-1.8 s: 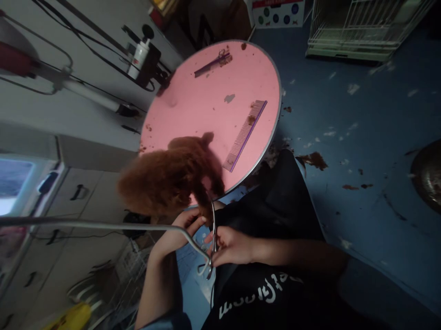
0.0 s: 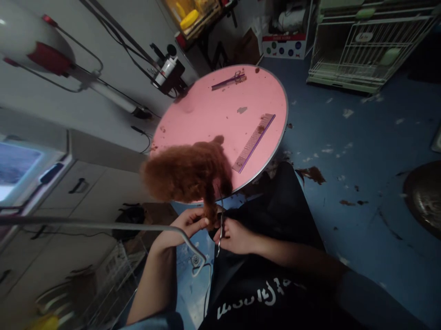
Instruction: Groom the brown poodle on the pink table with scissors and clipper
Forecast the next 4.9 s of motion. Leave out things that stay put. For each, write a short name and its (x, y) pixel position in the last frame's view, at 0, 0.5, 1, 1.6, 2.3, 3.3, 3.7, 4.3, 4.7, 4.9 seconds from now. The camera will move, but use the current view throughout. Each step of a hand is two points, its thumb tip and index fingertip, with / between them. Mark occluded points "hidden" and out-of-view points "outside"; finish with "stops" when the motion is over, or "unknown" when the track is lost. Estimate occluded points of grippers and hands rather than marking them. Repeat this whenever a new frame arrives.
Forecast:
brown poodle: (188, 171) (187, 172) (185, 171) (186, 170) (188, 171) (196, 166) (198, 164) (203, 157) (208, 149) (210, 150)
curved silver scissors: (221, 227) (213, 231) (197, 225) (213, 230) (213, 244) (256, 222) (255, 129) (280, 120) (238, 232) (238, 226)
purple grooming comb: (254, 142) (254, 142) (254, 142) (254, 142) (254, 142) (254, 142) (254, 142) (285, 153) (239, 194) (245, 195)
left hand: (213, 221)/(210, 227) (210, 217)/(208, 223) (207, 225)/(205, 224) (208, 220)/(205, 225) (211, 219)/(207, 226) (199, 196)/(200, 199) unknown
right hand: (217, 246)/(214, 229) (200, 261)/(203, 237) (179, 243)/(183, 231) (207, 260)/(205, 239) (201, 287)/(202, 253) (232, 233)/(238, 235) (256, 139)/(266, 142) (276, 139)/(277, 142) (247, 218)/(241, 215) (247, 216)/(242, 208)

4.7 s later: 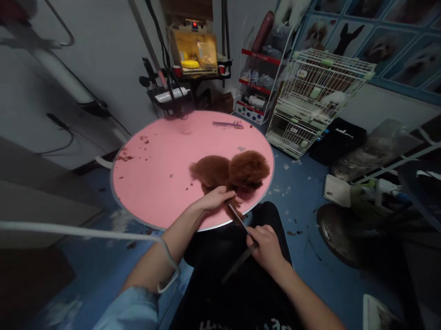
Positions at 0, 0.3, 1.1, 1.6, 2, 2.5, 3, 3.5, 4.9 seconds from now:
brown poodle: (229, 174) (233, 175) (235, 170) (237, 171) (238, 172) (241, 173) (240, 174) (226, 163) (223, 163)
curved silver scissors: (243, 259) (241, 253) (275, 152) (275, 236) (273, 228) (272, 224) (280, 247) (298, 179) (301, 218)
purple grooming comb: (239, 219) (245, 220) (271, 174) (271, 177) (271, 177) (271, 177) (271, 177) (271, 177) (276, 194)
left hand: (240, 194)/(240, 201) (248, 194)/(245, 201) (248, 181)/(247, 189) unknown
right hand: (251, 242)/(243, 240) (252, 239)/(244, 234) (273, 162)/(274, 168) (290, 268)/(270, 248) (278, 252)/(266, 235) (273, 248)/(263, 230) (275, 256)/(273, 248) (282, 185)/(281, 190) (281, 214)/(276, 207)

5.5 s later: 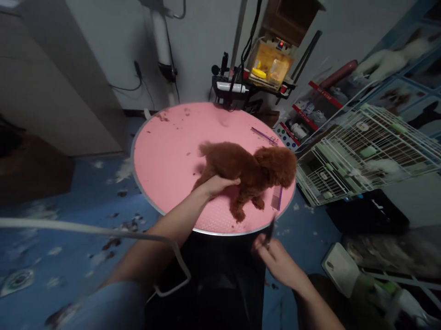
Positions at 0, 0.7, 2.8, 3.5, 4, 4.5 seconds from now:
curved silver scissors: (269, 234) (236, 240) (241, 261) (240, 248) (252, 247) (261, 233)
right hand: (257, 243)/(257, 254) (229, 270)/(223, 240) (239, 292)/(233, 269) (237, 278)/(233, 256) (269, 277)/(245, 256) (279, 257)/(254, 241)

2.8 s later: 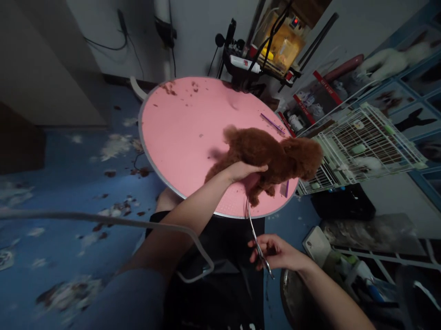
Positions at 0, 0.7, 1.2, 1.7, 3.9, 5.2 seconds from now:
brown poodle: hidden hidden (266, 159) (266, 159) (273, 141) (258, 144)
curved silver scissors: (256, 240) (254, 229) (267, 228) (275, 216) (267, 207) (269, 208)
purple grooming comb: (285, 187) (285, 187) (285, 187) (285, 187) (258, 195) (261, 187)
right hand: (259, 265)/(248, 247) (255, 254)/(246, 236) (284, 253)/(259, 236) (292, 236)/(268, 223) (258, 203)/(248, 216) (263, 206)/(246, 217)

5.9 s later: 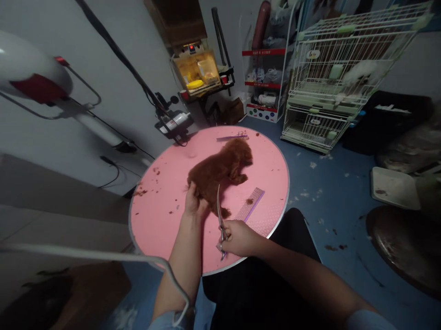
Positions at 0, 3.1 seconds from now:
brown poodle: (218, 171) (213, 181)
curved silver scissors: (221, 225) (237, 238)
left hand: (195, 177)/(201, 174) (196, 191)/(208, 186)
right hand: (221, 251)/(221, 241) (243, 235)/(251, 231)

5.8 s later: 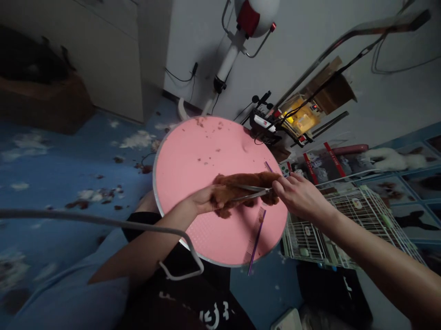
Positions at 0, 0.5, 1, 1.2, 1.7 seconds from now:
curved silver scissors: (256, 192) (258, 189) (265, 206) (251, 236) (233, 232)
purple grooming comb: (256, 240) (256, 240) (256, 240) (256, 240) (248, 203)
right hand: (279, 189)/(278, 191) (279, 188)/(277, 191) (273, 212)/(270, 212) (252, 237)/(258, 245) (243, 231)/(239, 231)

